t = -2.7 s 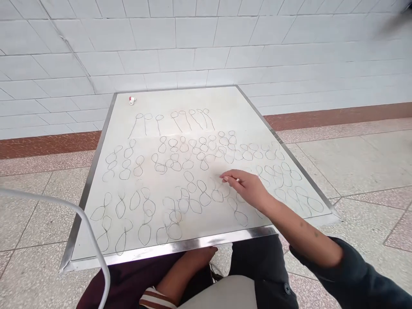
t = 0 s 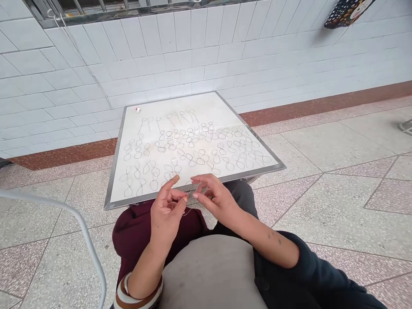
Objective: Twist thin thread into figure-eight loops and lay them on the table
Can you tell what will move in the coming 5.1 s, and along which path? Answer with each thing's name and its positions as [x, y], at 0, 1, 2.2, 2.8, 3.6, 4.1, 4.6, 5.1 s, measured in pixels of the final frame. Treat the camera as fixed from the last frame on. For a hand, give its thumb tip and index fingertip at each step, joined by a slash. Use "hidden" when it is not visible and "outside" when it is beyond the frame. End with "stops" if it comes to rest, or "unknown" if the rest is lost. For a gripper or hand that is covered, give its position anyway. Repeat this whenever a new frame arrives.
thin wire loop: [189, 203] [192, 196] [179, 200] [179, 205] [181, 209] [185, 210] [186, 201] [183, 202]
left hand: [187, 196]/[179, 177] [186, 197]/[178, 182] [173, 194]/[161, 181] [173, 191]/[163, 179] [175, 192]/[165, 180] [175, 193]/[165, 179] [184, 195]/[173, 179] [181, 193]/[165, 178]
right hand: [194, 195]/[190, 184] [200, 197]/[191, 197] [189, 207]/[184, 204] [184, 216]/[184, 215] [188, 223]/[185, 231] [200, 220]/[193, 225] [186, 202]/[187, 205] [181, 207]/[184, 209]

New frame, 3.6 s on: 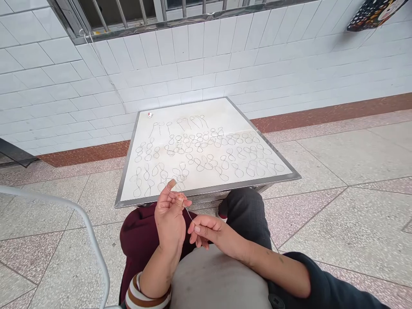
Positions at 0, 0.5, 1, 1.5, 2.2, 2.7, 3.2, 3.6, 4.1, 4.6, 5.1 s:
thin wire loop: [188, 212] [191, 213] [193, 204] [190, 205] [200, 214] [202, 212] [202, 208] [202, 207] [203, 208] [201, 207] [194, 212]
left hand: [182, 194]/[173, 182] [182, 195]/[173, 182] [191, 198]/[181, 182] [188, 196]/[174, 180] [201, 205]/[192, 187] [201, 207]/[191, 188] [201, 209]/[192, 189] [202, 208]/[191, 189] [204, 208]/[192, 188] [201, 207]/[188, 188] [190, 202]/[177, 186]
right hand: [194, 227]/[190, 235] [206, 225]/[199, 229] [192, 206]/[193, 208] [187, 210]/[190, 213] [201, 198]/[199, 199] [204, 199]/[198, 187] [209, 195]/[202, 192] [211, 193]/[200, 194] [211, 191]/[204, 195] [205, 192]/[201, 193] [198, 210]/[200, 206]

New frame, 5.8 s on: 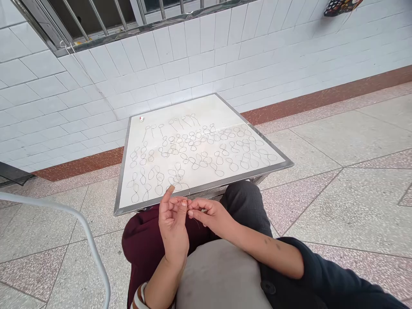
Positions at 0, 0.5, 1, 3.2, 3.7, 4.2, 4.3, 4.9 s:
thin wire loop: [188, 208] [188, 207] [192, 209] [203, 116] [199, 117] stops
right hand: [187, 213]/[187, 215] [188, 211]/[189, 217] [194, 215]/[193, 219] [203, 120]/[205, 119] [200, 119]/[202, 118] [213, 146]/[209, 149] [222, 171]/[217, 173] [196, 187]/[194, 188]

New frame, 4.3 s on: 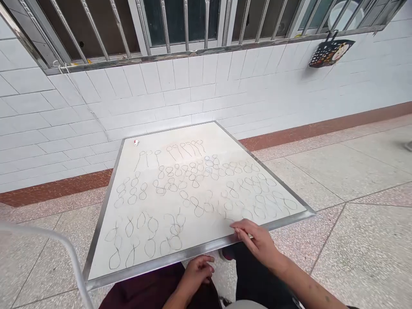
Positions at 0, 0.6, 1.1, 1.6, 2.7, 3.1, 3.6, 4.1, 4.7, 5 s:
thin wire loop: [176, 237] [176, 237] [176, 237] [188, 230] [168, 259] [168, 270] [177, 292] [181, 308] outside outside
left hand: [217, 266]/[216, 262] [185, 288]/[189, 276] [167, 280]/[167, 264] [174, 274]/[168, 253] [161, 278]/[154, 263] [158, 284]/[150, 267] outside/[157, 287] outside/[159, 297] outside/[146, 292] outside/[151, 296]
right hand: [236, 226]/[229, 225] [202, 246]/[199, 247] [187, 240]/[187, 239] [195, 237]/[193, 237] [170, 263]/[170, 263] [171, 275]/[169, 278] [182, 302]/[184, 293] outside outside outside

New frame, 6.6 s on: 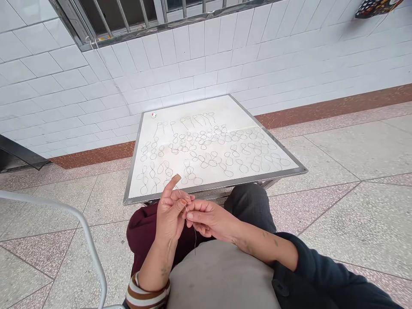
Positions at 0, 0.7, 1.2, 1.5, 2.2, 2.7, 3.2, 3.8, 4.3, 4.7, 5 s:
thin wire loop: [191, 221] [193, 206] [189, 198] [186, 198] stops
left hand: [186, 197]/[178, 177] [191, 201]/[179, 183] [182, 193]/[173, 182] [180, 192]/[170, 180] [173, 190]/[163, 179] [182, 191]/[171, 180] [183, 193]/[173, 182] [184, 193]/[176, 182] [179, 190]/[170, 180] [180, 191]/[170, 180] [182, 193]/[172, 180]
right hand: [187, 213]/[186, 217] [191, 202]/[195, 204] [191, 204]/[190, 205] [196, 205]/[187, 204] [203, 208]/[198, 209] [196, 200]/[186, 196] [196, 206]/[186, 203] [198, 202]/[185, 200] [197, 204]/[189, 202] [198, 205]/[193, 204] [197, 206]/[186, 203]

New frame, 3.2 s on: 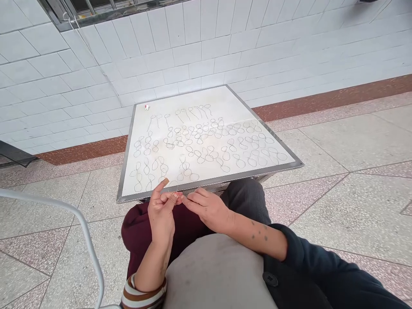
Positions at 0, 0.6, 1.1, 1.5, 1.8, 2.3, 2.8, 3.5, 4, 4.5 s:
left hand: [177, 192]/[167, 180] [179, 192]/[170, 180] [173, 190]/[164, 179] [174, 190]/[164, 178] [176, 192]/[166, 179] [185, 196]/[167, 177] [182, 196]/[170, 180] [182, 196]/[179, 189] [181, 195]/[177, 193] [180, 196]/[176, 188]
right hand: [192, 205]/[181, 202] [194, 201]/[180, 199] [192, 203]/[184, 201] [193, 204]/[188, 203] [192, 205]/[181, 202] [193, 202]/[189, 203] [192, 203]/[189, 203] [192, 204]/[189, 207] stops

